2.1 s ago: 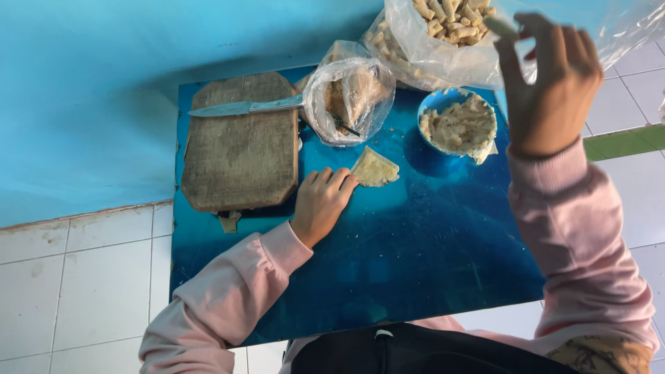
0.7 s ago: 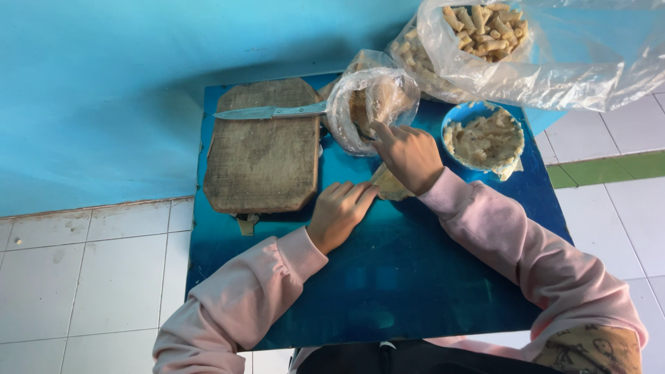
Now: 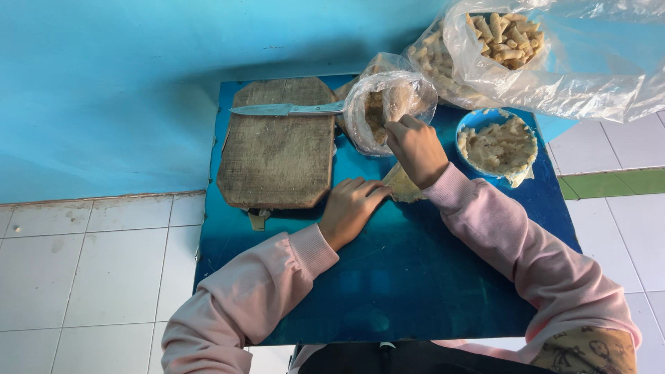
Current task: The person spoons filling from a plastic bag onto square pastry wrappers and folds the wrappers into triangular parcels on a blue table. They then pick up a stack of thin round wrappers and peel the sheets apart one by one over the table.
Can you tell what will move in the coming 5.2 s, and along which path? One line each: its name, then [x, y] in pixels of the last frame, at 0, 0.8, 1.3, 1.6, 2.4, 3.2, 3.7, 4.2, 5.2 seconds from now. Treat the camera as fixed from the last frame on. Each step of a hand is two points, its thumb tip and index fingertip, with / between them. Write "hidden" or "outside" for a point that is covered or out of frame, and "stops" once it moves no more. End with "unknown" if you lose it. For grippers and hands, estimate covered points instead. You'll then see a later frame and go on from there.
small dark spoon: [389, 141] [404, 142] [415, 186] [411, 188] [412, 187] [416, 192] [407, 129] [379, 143] [379, 143]
left hand: [378, 197]/[388, 190] [382, 197]/[382, 189] [385, 193]/[379, 187] [385, 191]/[378, 184] [382, 198]/[378, 191] [378, 198]/[377, 191] [385, 201]/[384, 194] [390, 202]/[389, 194] [380, 217]/[392, 202]
right hand: [383, 130]/[381, 122] [426, 151]/[420, 147] [436, 200]/[429, 189] [435, 204]/[428, 191] [438, 209]/[427, 193] [434, 200]/[428, 193] [425, 147]/[422, 137] [416, 182]/[414, 166] [414, 208]/[408, 196]

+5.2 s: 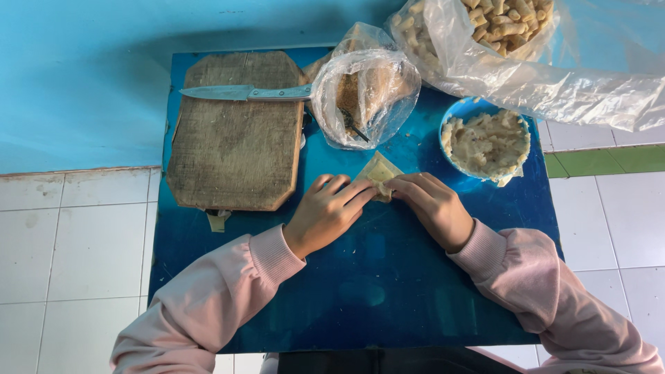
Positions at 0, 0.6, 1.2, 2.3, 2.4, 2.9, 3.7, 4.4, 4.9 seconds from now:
left hand: [361, 205]/[374, 190] [363, 203]/[375, 186] [363, 200]/[376, 185] [371, 187]/[366, 180] [371, 187]/[365, 183] [373, 188]/[369, 181] [369, 185]/[367, 178] [373, 174]/[365, 170] [367, 176]/[367, 172]
right hand: [397, 197]/[390, 184] [405, 203]/[391, 188] [407, 207]/[387, 193] [387, 185]/[384, 177] [388, 188]/[384, 179] [389, 189]/[383, 177] [387, 185]/[384, 175] [386, 174]/[384, 169] [384, 178]/[377, 168]

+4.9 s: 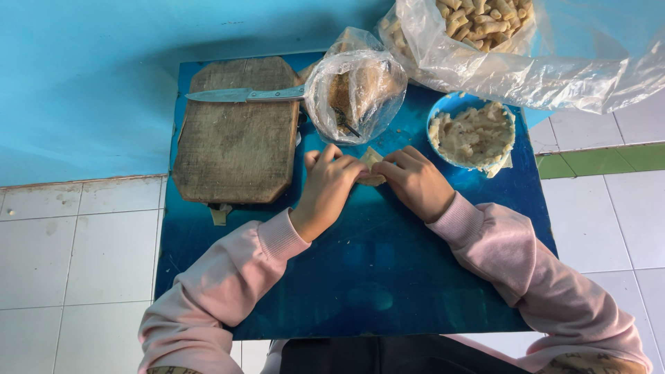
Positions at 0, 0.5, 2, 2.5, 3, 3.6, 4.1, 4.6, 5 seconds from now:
thin pastry wrapper: [371, 166] [373, 164] [372, 161] [374, 158] [370, 147] hidden hidden hidden hidden
thin pastry wrapper: [371, 180] [371, 180] [371, 180] [371, 180] [371, 180] [380, 166] [379, 164] [375, 169] [376, 170]
left hand: [366, 175]/[366, 171] [371, 176]/[365, 170] [369, 171]/[366, 164] [366, 169]/[367, 155] [356, 189]/[352, 173] [349, 173]/[356, 168] [361, 174]/[368, 168] [372, 173]/[376, 162] [373, 173]/[376, 165]
right hand: [383, 177]/[376, 167] [383, 178]/[378, 167] [383, 174]/[374, 159] [388, 171]/[376, 153] [376, 154]/[376, 139] [489, 90]/[493, 71] [388, 138]/[378, 121] [372, 137]/[365, 116] [371, 120]/[368, 101]

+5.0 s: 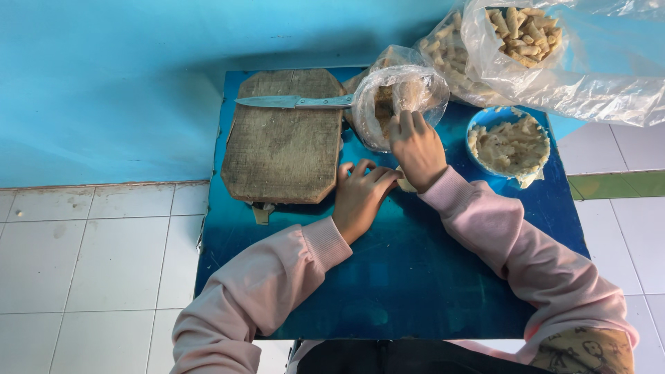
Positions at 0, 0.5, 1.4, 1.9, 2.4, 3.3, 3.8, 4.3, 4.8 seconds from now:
small dark spoon: [391, 130] [392, 126] [423, 175] [414, 179] [417, 175] [392, 135] [383, 135] stops
left hand: [396, 184]/[400, 176] [390, 183]/[398, 176] [396, 178]/[389, 175] [393, 182]/[386, 178] [392, 183]/[385, 179] [391, 184]/[388, 162] [393, 195]/[398, 184] [391, 204]/[398, 187] [387, 203]/[394, 188]
right hand: [398, 133]/[396, 115] [389, 124]/[391, 114] [440, 191]/[432, 178] [440, 202]/[421, 182] [446, 199]/[428, 180] [397, 143]/[396, 133] [441, 197]/[431, 182] [426, 189]/[424, 180] [418, 200]/[411, 186]

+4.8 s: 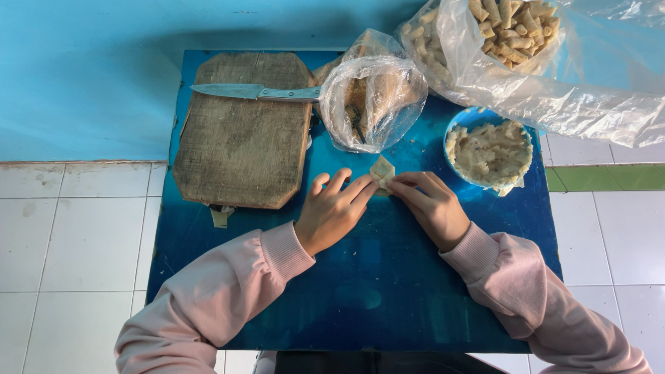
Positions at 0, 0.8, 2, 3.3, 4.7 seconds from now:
left hand: [365, 198]/[373, 182] [364, 193]/[376, 181] [371, 176]/[368, 170] [372, 168]/[367, 168] [376, 166]/[365, 162]
right hand: [397, 196]/[391, 182] [408, 196]/[387, 187] [389, 179]/[387, 171] [383, 168]/[379, 159] [387, 162]/[384, 156]

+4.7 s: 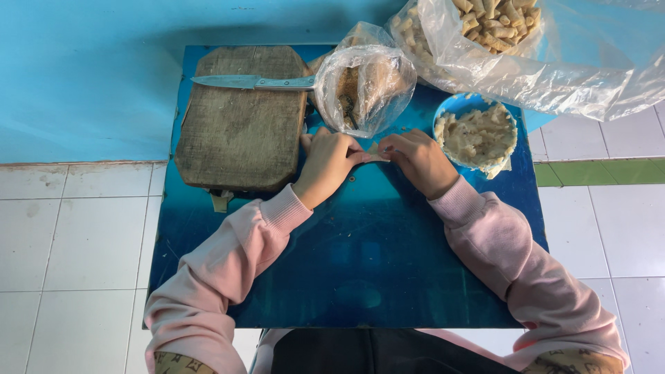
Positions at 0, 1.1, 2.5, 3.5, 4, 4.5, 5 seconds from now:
thin pastry wrapper: [374, 155] [372, 154] [375, 143] [384, 147] [539, 11] hidden hidden
left hand: [372, 158]/[361, 156] [367, 157]/[363, 156] [362, 160]/[368, 139] [357, 151]/[365, 135] [381, 173]/[371, 181] [383, 179]/[371, 185] [381, 186]/[382, 182]
right hand: [382, 154]/[379, 148] [384, 162]/[375, 146] [405, 151]/[382, 138] [394, 156]/[391, 146] [563, 43]/[559, 36] outside [373, 143]/[367, 124]

